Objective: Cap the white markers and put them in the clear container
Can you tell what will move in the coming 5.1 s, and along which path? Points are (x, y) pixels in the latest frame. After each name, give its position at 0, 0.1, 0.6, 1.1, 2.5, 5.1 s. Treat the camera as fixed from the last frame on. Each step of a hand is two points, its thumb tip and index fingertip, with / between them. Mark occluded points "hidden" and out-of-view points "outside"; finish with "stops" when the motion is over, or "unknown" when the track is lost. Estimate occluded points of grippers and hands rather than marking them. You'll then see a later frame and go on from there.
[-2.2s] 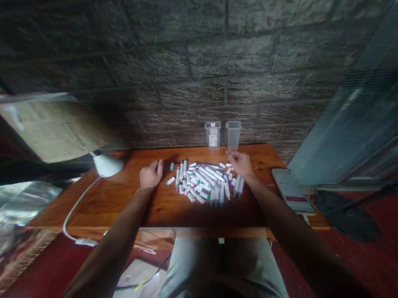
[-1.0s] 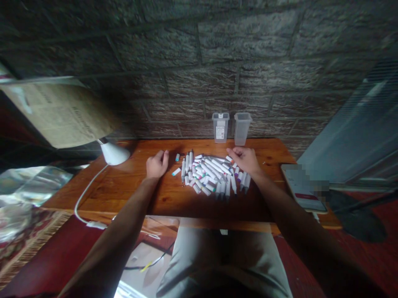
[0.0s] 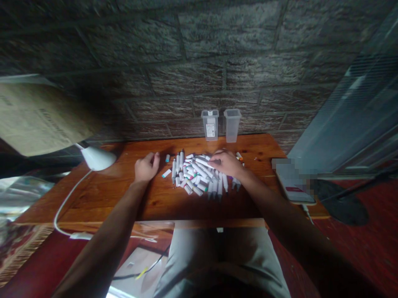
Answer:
white marker with red tip: hidden hidden (203, 162) (205, 148) (168, 145) (124, 165)
left hand: (158, 155)/(154, 163) (158, 155)/(155, 163) (159, 155)/(157, 163) (181, 152)/(176, 156) (171, 147)/(174, 146) (129, 166)/(126, 169)
right hand: (209, 163)/(209, 163) (208, 163)/(209, 164) (206, 166)/(209, 166) (211, 153)/(210, 154) (217, 142)/(215, 151) (213, 147)/(214, 159)

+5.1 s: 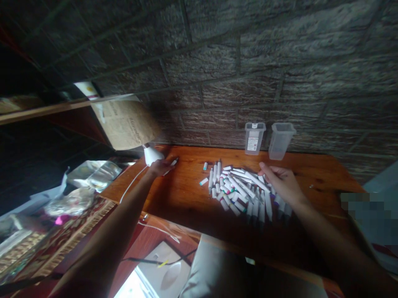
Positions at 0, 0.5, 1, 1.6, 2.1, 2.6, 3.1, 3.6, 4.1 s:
white marker: hidden hidden hidden (254, 157) (249, 155) (242, 160) (183, 156) (174, 162) (170, 165)
left hand: (174, 167)/(170, 169) (172, 165)/(171, 166) (171, 165)/(168, 166) (220, 143)/(220, 147) (238, 157)/(238, 160) (241, 167)/(241, 169) (186, 158)/(184, 161) (179, 166)/(177, 167) (173, 162)/(166, 159)
right hand: (261, 164)/(258, 176) (254, 176)/(254, 177) (254, 180)/(253, 181) (254, 159)/(251, 161) (247, 161)/(244, 162) (241, 168)/(239, 170) (253, 166)/(252, 173) (254, 165)/(253, 175) (255, 167)/(256, 175)

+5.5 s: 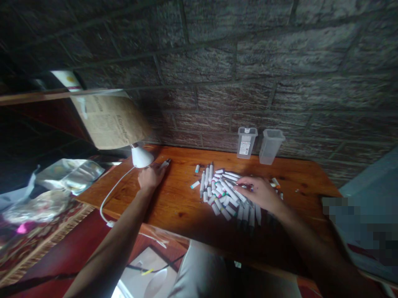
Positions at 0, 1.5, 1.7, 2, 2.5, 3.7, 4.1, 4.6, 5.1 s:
white marker: hidden (247, 183) (244, 180) (238, 184) (200, 156) (163, 165) stops
left hand: (167, 167)/(161, 167) (242, 187)/(248, 179) (233, 184)/(241, 178) (232, 188)/(238, 181) (200, 154)/(202, 157) (168, 167)/(165, 169) (168, 168)/(165, 170) (166, 168)/(164, 169) (169, 165)/(165, 164)
right hand: (236, 188)/(235, 186) (246, 177)/(243, 173) (243, 176)/(240, 173) (240, 180)/(239, 176) (241, 180)/(237, 178) (244, 181)/(241, 178) stops

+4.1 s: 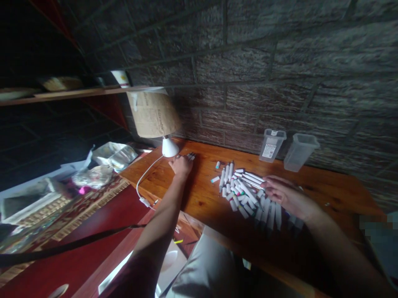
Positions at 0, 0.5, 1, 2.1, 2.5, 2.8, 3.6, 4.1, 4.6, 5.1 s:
white marker: hidden hidden hidden hidden hidden hidden (251, 188) (263, 185) (222, 148) (197, 160)
white cap with pale blue end: (215, 180) (215, 180) (215, 180) (215, 174) (261, 179) (269, 186) hidden hidden hidden hidden
left hand: (191, 159)/(188, 160) (189, 159)/(188, 159) (192, 157)/(189, 155) (216, 176)/(219, 175) (267, 186)/(274, 185) (251, 185)/(257, 181) (243, 168)/(249, 162) (259, 186)/(263, 182) (222, 152)/(221, 151) (195, 162)/(193, 164)
right hand: (269, 181)/(265, 178) (266, 182)/(264, 180) (268, 181)/(264, 179) (266, 178)/(263, 177) (266, 179)/(262, 172) (267, 183)/(264, 180) (255, 194)/(251, 190) (264, 189)/(262, 183) (279, 172)/(275, 176) (273, 175)/(269, 179)

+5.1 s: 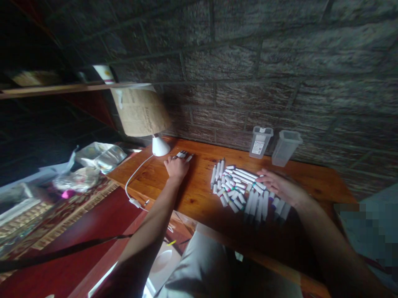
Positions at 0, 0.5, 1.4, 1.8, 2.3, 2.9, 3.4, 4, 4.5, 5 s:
white marker: (214, 175) (214, 175) (214, 175) (212, 178) (211, 172) (204, 160) (201, 156) (189, 157) stops
left hand: (186, 161)/(184, 162) (182, 160)/(180, 158) (204, 162)/(203, 165) (214, 173)/(211, 175) (214, 170)/(213, 171) (205, 156)/(205, 151) (204, 158)/(206, 151) (192, 157)/(189, 157) (190, 163)/(182, 164) (185, 160)/(181, 161)

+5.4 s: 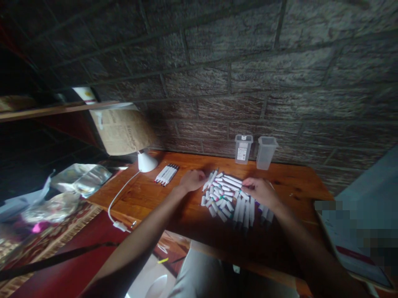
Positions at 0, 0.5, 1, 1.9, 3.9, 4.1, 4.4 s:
white marker: (208, 180) (204, 179) (203, 174) hidden (173, 170) stops

